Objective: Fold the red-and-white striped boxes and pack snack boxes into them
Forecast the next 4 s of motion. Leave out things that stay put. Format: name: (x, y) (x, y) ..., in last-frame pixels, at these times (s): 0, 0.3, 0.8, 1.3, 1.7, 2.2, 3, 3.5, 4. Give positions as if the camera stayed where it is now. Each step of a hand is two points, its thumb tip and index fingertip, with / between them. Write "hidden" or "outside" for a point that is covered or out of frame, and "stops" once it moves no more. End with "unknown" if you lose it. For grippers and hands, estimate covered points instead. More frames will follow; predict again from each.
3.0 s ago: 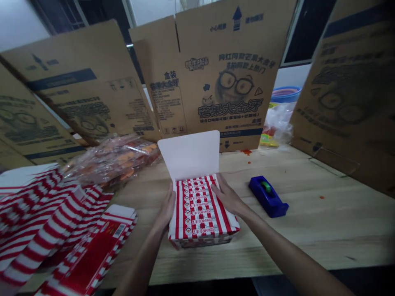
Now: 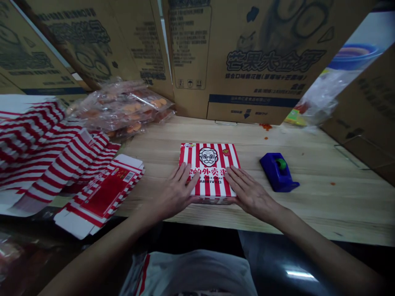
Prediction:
large red-and-white striped box with lid: (209, 171) (210, 172) (212, 173) (211, 173) (210, 174) (209, 173) (208, 173) (207, 160) (205, 158)
left hand: (197, 197)/(196, 174) (193, 192)/(195, 175) (197, 193)/(198, 175) (197, 201)/(205, 179) (194, 198)/(202, 181) (201, 198)/(207, 182) (199, 198)/(206, 185) (198, 176)/(205, 167) (202, 175)/(206, 166)
right hand: (227, 195)/(225, 175) (233, 191)/(223, 175) (240, 188)/(227, 177) (237, 194)/(227, 181) (239, 204)/(234, 181) (240, 199)/(232, 183) (235, 203)/(230, 188) (230, 175)/(223, 168) (248, 179)/(245, 169)

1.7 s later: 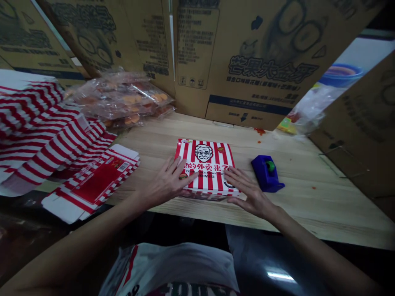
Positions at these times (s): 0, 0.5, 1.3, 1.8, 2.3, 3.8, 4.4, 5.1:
large red-and-white striped box with lid: (204, 169) (204, 167) (203, 167) (203, 155) (201, 154) (203, 156) (201, 156) (200, 157)
strip of clear tape: hidden hidden hidden hidden hidden (280, 195) (201, 176) (201, 178)
left hand: (187, 190)/(197, 174) (194, 190)/(201, 175) (192, 190)/(199, 178) (193, 170)/(200, 162) (196, 170)/(201, 161) (197, 169)/(200, 162) (197, 170)/(199, 162) (198, 174)/(199, 164)
right hand: (229, 197)/(226, 175) (230, 192)/(224, 177) (225, 197)/(222, 181) (223, 171)/(217, 164) (239, 176)/(237, 166) (279, 192)/(279, 196) (205, 171)/(205, 180) (203, 172)/(202, 179)

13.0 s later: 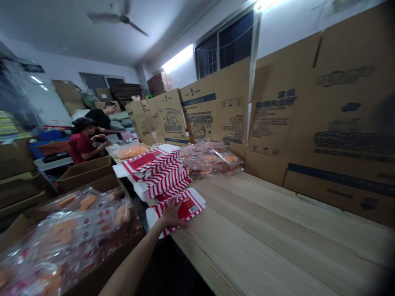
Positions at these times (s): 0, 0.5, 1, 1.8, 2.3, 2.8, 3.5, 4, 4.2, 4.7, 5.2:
small red striped snack carton: (179, 210) (176, 210) (196, 212) (230, 272) (243, 284) outside outside outside outside outside outside
left hand: (188, 227)/(181, 201) (184, 225)/(179, 197) (201, 240)/(196, 193) (221, 251)/(221, 247) (221, 275)/(226, 273) (222, 270)/(226, 253) (231, 283)/(233, 273) outside outside/(234, 295) outside (230, 292)/(228, 290)

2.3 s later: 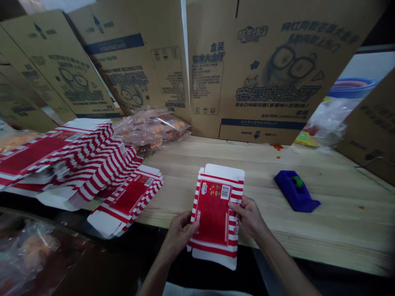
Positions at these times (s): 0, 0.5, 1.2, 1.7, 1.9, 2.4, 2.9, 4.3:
small red striped snack carton: (215, 215) (217, 254) (219, 265) (222, 272) (223, 273) (223, 271) (225, 267) (207, 262)
left hand: (199, 221)/(202, 216) (198, 217)/(196, 203) (206, 220)/(205, 213) (208, 230)/(208, 231) (207, 229)/(209, 226) (210, 229)/(209, 232) (207, 226)/(205, 226) (228, 216)/(226, 216)
right hand: (228, 204)/(226, 199) (234, 224)/(236, 209) (235, 223)/(231, 210) (237, 234)/(234, 234) (235, 233)/(235, 227) (238, 233)/(236, 233) (303, 205)/(301, 200) (241, 229)/(246, 232)

